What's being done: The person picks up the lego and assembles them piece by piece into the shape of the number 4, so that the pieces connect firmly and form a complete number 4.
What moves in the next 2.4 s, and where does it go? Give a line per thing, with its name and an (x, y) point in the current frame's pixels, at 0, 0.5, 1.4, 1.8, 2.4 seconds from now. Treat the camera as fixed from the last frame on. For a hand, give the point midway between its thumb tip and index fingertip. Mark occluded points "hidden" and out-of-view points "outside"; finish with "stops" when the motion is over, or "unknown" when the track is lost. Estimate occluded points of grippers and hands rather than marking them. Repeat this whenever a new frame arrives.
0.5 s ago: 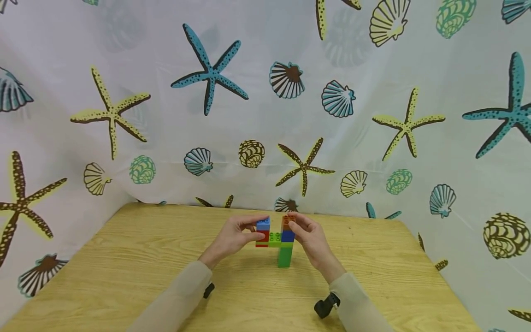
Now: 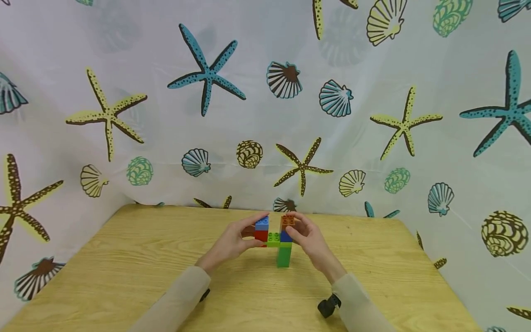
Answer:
multicolored lego number 4 assembly: (277, 243) (273, 240) (271, 244) (270, 248) (269, 249)
left hand: (253, 221) (248, 217) (243, 220) (242, 226) (241, 231)
right hand: (270, 216) (268, 217) (267, 223) (265, 228) (265, 232)

